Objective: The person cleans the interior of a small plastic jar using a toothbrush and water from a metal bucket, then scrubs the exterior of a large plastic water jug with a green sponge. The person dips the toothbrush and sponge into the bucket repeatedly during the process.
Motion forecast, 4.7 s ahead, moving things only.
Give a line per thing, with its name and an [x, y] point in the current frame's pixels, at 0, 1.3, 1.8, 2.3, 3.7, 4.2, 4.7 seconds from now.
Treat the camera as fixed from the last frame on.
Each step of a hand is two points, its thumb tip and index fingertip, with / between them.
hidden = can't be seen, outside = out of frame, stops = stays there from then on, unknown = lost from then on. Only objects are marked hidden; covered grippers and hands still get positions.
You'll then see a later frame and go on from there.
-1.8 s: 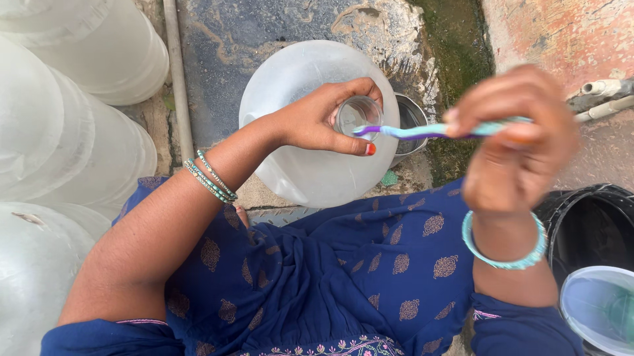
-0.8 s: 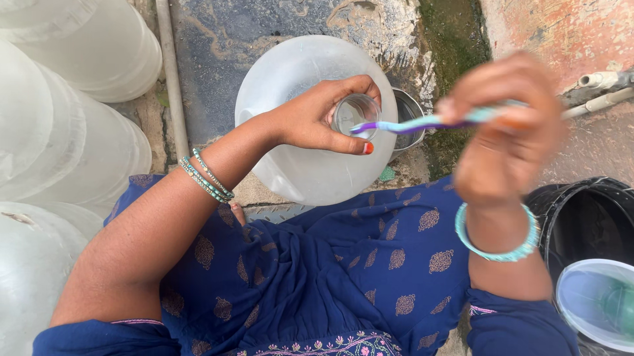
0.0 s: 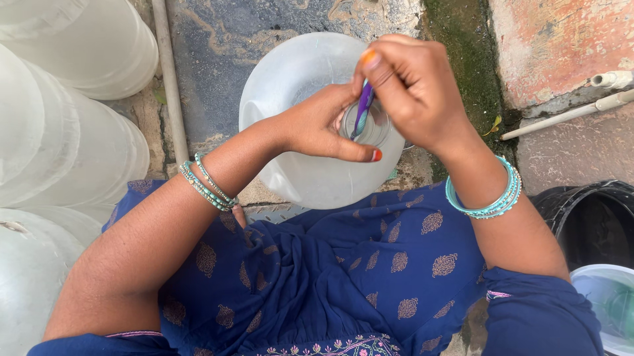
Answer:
large translucent plastic water jug: [321, 123] [305, 111] [307, 106] [307, 110] [313, 116] [312, 115] [315, 123]
purple and teal toothbrush: [365, 104] [344, 92] [433, 82] [443, 100] [362, 116] [352, 103] [367, 111]
left hand: [370, 159]/[383, 106] [340, 139]/[374, 69] [355, 132]/[373, 83] [350, 138]/[369, 92] [350, 153]/[370, 105] [351, 149]/[375, 90] [362, 162]/[387, 109]
right hand: [367, 59]/[364, 86] [356, 67]/[349, 69] [500, 31]/[452, 47] [503, 74]/[466, 82] [384, 93]/[377, 109] [366, 73]/[355, 84] [378, 70]/[372, 92]

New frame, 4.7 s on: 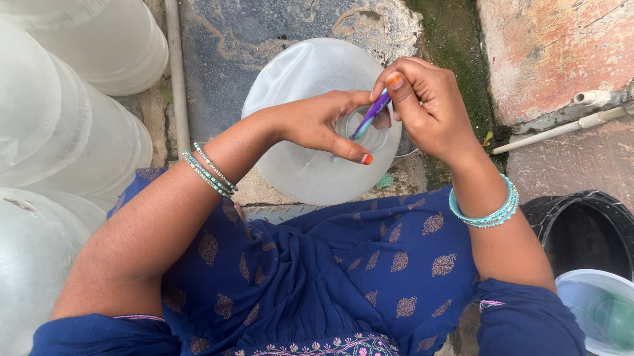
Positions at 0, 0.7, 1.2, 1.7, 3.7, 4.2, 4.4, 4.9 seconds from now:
large translucent plastic water jug: [322, 124] [326, 127] [319, 120] [324, 116] [302, 114] [308, 102] [304, 100] [302, 99]
purple and teal toothbrush: [371, 115] [372, 121] [366, 115] [425, 133] [402, 115] stops
green scrub sponge: [385, 181] [385, 181] [385, 181] [385, 181] [385, 181] [388, 174] [436, 160] [385, 132]
left hand: [365, 162]/[390, 114] [371, 170]/[390, 132] [358, 155]/[386, 109] [363, 149]/[386, 108] [343, 118]/[341, 75] [334, 125]/[332, 73] [337, 121]/[335, 69] [340, 112]/[337, 60]
right hand: [384, 74]/[377, 96] [391, 85]/[383, 108] [393, 81]/[375, 100] [481, 107]/[442, 109] [474, 92]/[459, 103] [388, 186]/[395, 177] [437, 171]/[441, 170] [379, 148]/[386, 142]

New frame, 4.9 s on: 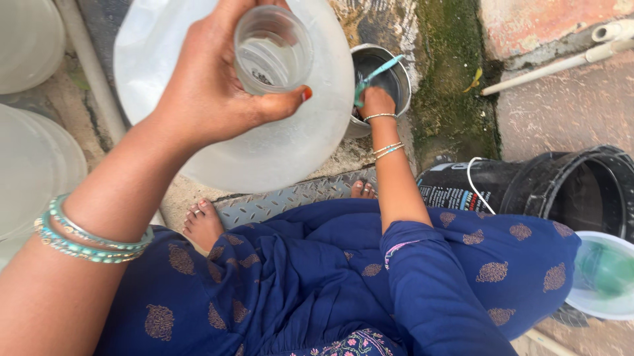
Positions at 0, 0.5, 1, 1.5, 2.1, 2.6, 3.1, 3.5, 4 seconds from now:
large translucent plastic water jug: [241, 87] [240, 82] [212, 75] [166, 83] [155, 72] [160, 59] [126, 71] [122, 85] [169, 66]
green scrub sponge: [360, 96] [371, 95] [256, 53] [170, 37] [130, 66] [120, 117] [249, 76] [275, 123] [249, 34]
left hand: [297, 96]/[279, 21] [305, 79]/[285, 1] [264, 18]/outside [155, 15]/outside outside outside [19, 14]/outside outside outside
right hand: [354, 102]/[361, 94] [384, 60]/[373, 63] [317, 27]/[301, 6] [209, 40]/outside [184, 76]/[163, 35] [173, 122]/[152, 67] [270, 45]/[269, 37] [296, 79]/[269, 89] [266, 42]/[259, 13]

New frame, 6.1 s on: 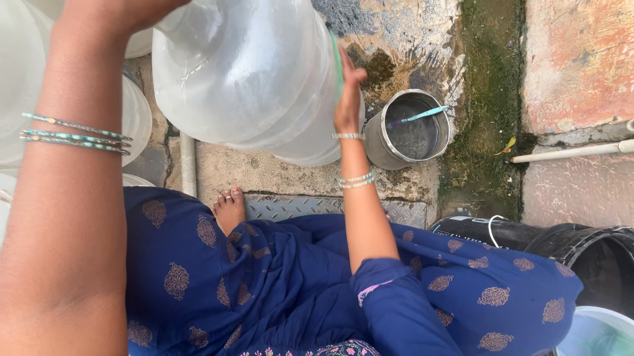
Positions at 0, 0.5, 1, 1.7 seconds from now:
large translucent plastic water jug: hidden [259, 66] [276, 52] [285, 49]
green scrub sponge: [337, 61] [326, 63] [297, 91] [314, 15]
right hand: [365, 73]/[344, 39] [317, 103]/[322, 53] [284, 135]/[316, 79] [305, 35]/[300, 7]

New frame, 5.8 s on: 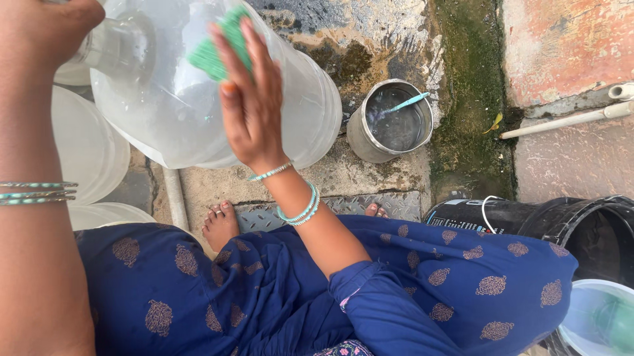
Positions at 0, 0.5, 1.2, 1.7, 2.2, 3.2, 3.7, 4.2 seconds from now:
large translucent plastic water jug: [213, 84] [211, 82] [220, 79] [229, 73] [240, 73] [273, 66] [252, 62] [254, 55]
green scrub sponge: [220, 44] [340, 128] [276, 66] [281, 87] [288, 46] [225, 89] [308, 75] [241, 123]
left hand: [90, 16]/[77, 10] [102, 29]/[91, 17] [86, 12]/outside [126, 7]/[109, 1] outside/[143, 1] outside outside outside
right hand: [236, 89]/[232, 47] [347, 90]/[328, 95] [298, 87]/[293, 52] [292, 109]/[290, 65] [288, 84]/[281, 32] [174, 140]/[167, 111] [306, 94]/[302, 87] [242, 135]/[236, 122]

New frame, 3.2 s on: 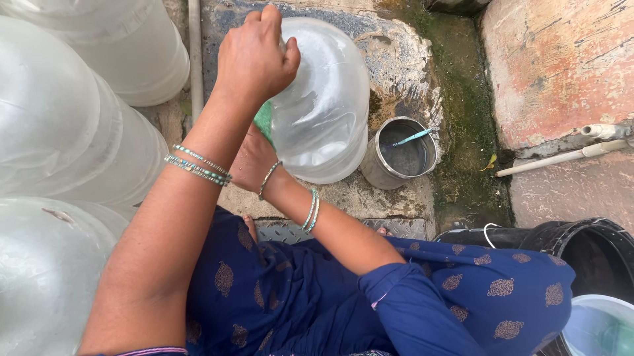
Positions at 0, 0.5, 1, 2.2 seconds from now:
large translucent plastic water jug: [309, 101] [291, 98] [293, 93] [264, 109]
green scrub sponge: [263, 119] [335, 111] [275, 148] [328, 105]
left hand: [291, 39]/[272, 29] [270, 33]/[260, 42] [251, 20]/[241, 22] [190, 71]/[177, 61]
right hand: [216, 157]/[212, 134] [332, 126]/[330, 119] [274, 158]/[271, 145] [333, 113]/[330, 93]

